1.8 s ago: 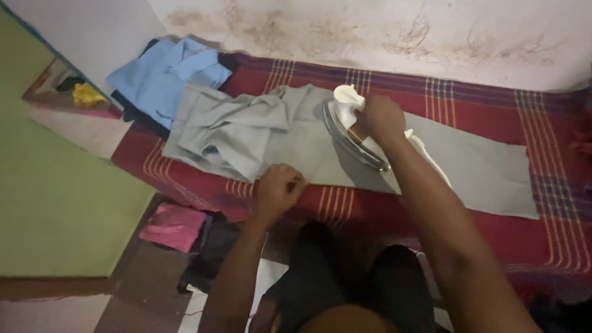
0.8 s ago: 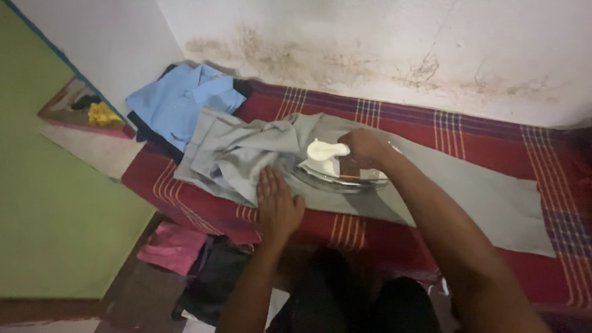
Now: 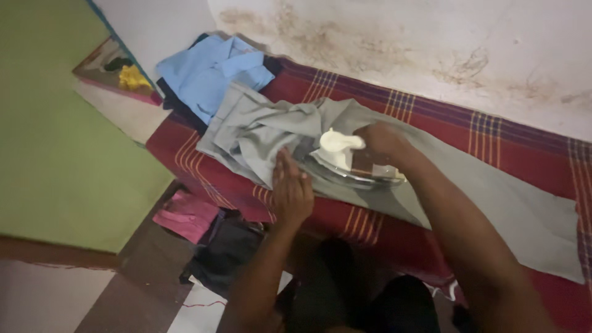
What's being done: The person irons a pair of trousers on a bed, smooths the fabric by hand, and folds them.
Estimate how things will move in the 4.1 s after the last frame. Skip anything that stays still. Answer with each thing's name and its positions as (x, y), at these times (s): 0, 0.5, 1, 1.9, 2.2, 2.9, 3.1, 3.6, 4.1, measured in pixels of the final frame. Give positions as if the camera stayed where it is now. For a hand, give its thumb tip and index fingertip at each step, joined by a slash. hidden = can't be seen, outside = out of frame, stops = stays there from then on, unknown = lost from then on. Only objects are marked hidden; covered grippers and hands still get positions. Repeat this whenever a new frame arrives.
white electric iron: (356, 162) (358, 153) (367, 175) (387, 177) (401, 203) (465, 225) (489, 227) (493, 215) (503, 217)
left hand: (304, 173)/(287, 151) (306, 184)/(302, 185) (295, 189)/(292, 183) (289, 186)/(295, 184) (286, 197)/(290, 195) (288, 202)/(289, 200) (300, 191)/(297, 195) (417, 160)/(411, 132) (415, 156)/(408, 128)
right hand: (355, 154)/(355, 141) (356, 141)/(358, 126) (363, 164)/(369, 156) (385, 167)/(394, 156) (397, 199)/(397, 183) (459, 206)/(485, 211) (483, 193)/(513, 212) (497, 183)/(515, 202) (507, 184)/(511, 206)

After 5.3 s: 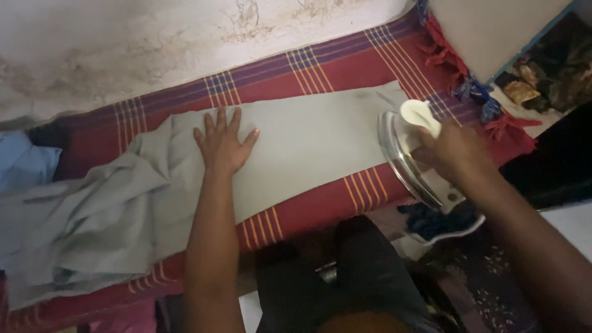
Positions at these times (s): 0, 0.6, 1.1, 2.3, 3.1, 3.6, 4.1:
white electric iron: (421, 155) (406, 101) (425, 147) (441, 144) (392, 116) (365, 100) (324, 100)
left hand: (257, 132)/(235, 108) (257, 131)/(236, 107) (258, 134)/(237, 109) (261, 132)/(238, 108) (260, 133)/(235, 109) (230, 130)/(207, 104) (212, 128)/(199, 107)
right hand: (414, 132)/(438, 136) (403, 72)/(425, 74) (418, 121)/(438, 125) (435, 116)/(451, 113) (381, 106)/(390, 90) (354, 95)/(375, 82) (313, 95)/(330, 80)

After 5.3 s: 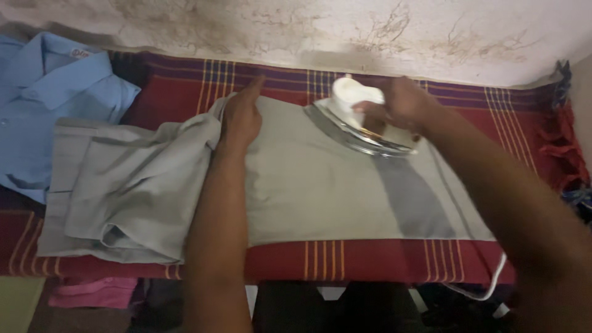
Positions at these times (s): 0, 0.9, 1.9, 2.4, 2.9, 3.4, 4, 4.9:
white electric iron: (366, 118) (326, 110) (433, 175) (457, 229) (420, 270) (343, 278) (390, 280) (537, 310)
left hand: (250, 102)/(261, 77) (226, 74)/(241, 59) (267, 139)/(255, 110) (262, 225)/(242, 177) (256, 224)/(240, 182) (191, 202)/(215, 173) (204, 198)/(215, 179) (222, 195)/(227, 180)
right hand: (355, 112)/(360, 83) (308, 101)/(336, 90) (411, 145)/(424, 140) (429, 191)/(436, 179) (400, 241)/(404, 206) (316, 256)/(325, 215) (359, 252)/(366, 206) (487, 247)/(509, 225)

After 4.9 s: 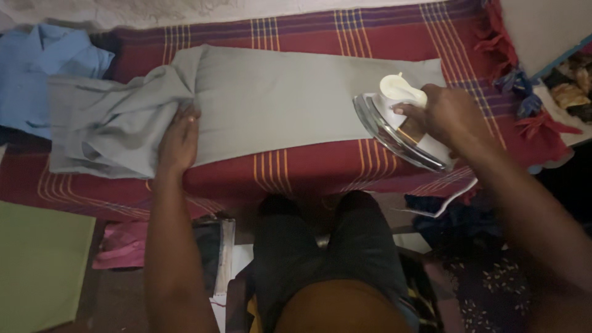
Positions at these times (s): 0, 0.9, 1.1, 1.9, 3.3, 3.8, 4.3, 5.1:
white electric iron: (407, 125) (468, 80) (469, 58) (466, 40) stops
light grey trousers: (250, 106) (250, 106) (250, 106) (250, 106) (253, 114) (255, 115) (255, 111) (266, 109)
left hand: (192, 120)/(199, 113) (208, 130)/(200, 110) (208, 131)/(200, 110) (210, 133)/(200, 114) (159, 115)/(151, 111) (202, 138)/(174, 135) (118, 126)/(105, 113) (221, 155)/(213, 141)
right hand: (396, 111)/(421, 97) (467, 58)/(495, 66) (467, 40)/(490, 44) (418, 36)/outside (380, 110)/(397, 84) (381, 112)/(397, 87) (381, 109)/(395, 87) (392, 105)/(402, 83)

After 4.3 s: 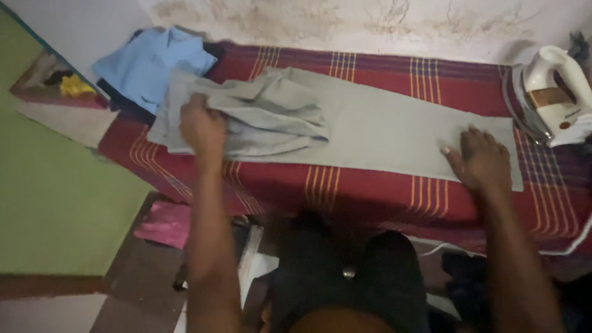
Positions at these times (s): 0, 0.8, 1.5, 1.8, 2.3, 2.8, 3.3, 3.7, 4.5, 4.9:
light grey trousers: (324, 125) (334, 126) (332, 130) (330, 128) (326, 126) (331, 128) (331, 123) (331, 128) stops
left hand: (211, 111)/(205, 99) (285, 156)/(282, 142) (224, 146)/(226, 141) (216, 154)/(212, 142) (187, 142)/(186, 137) (174, 143)/(163, 140) (187, 140)/(170, 137) (179, 129)/(166, 117) (310, 97)/(313, 83) (309, 57)/(310, 53)
right hand: (445, 151)/(464, 134) (458, 149)/(473, 131) (486, 144)/(497, 144) (499, 175)/(509, 178) (505, 185)/(511, 176) (518, 187)/(522, 190) (513, 187)/(519, 188) (512, 193)/(514, 183) (432, 136)/(440, 122) (456, 100)/(466, 101)

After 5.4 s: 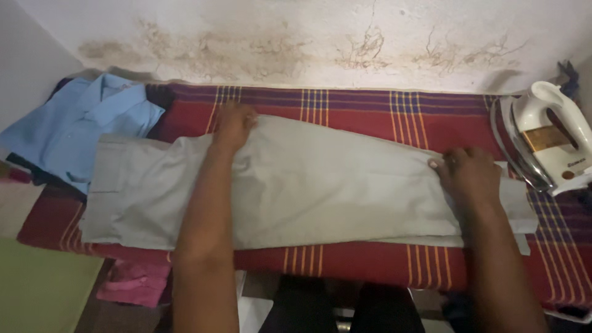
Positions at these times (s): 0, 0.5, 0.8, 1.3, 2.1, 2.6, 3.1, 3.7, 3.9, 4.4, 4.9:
light grey trousers: (305, 187) (299, 188) (312, 194) (301, 196) (300, 210) (299, 205) (306, 192) (298, 205) (307, 196) (298, 195) (304, 199)
left hand: (254, 119)/(251, 114) (264, 124)/(258, 121) (305, 254)/(303, 227) (244, 248)/(253, 236) (197, 278)/(195, 250) (177, 251)/(184, 227) (185, 249)/(193, 229) (245, 226)/(236, 210) (275, 163)/(272, 154) (268, 132)/(268, 120) (265, 126)/(263, 121)
right hand: (431, 161)/(446, 155) (436, 158)/(449, 154) (459, 197)/(470, 192) (520, 239)/(514, 221) (519, 256)/(522, 251) (547, 207)/(548, 200) (589, 179)/(582, 181) (497, 221)/(494, 207) (443, 173)/(444, 163) (434, 160)/(441, 159) (439, 160)/(447, 159)

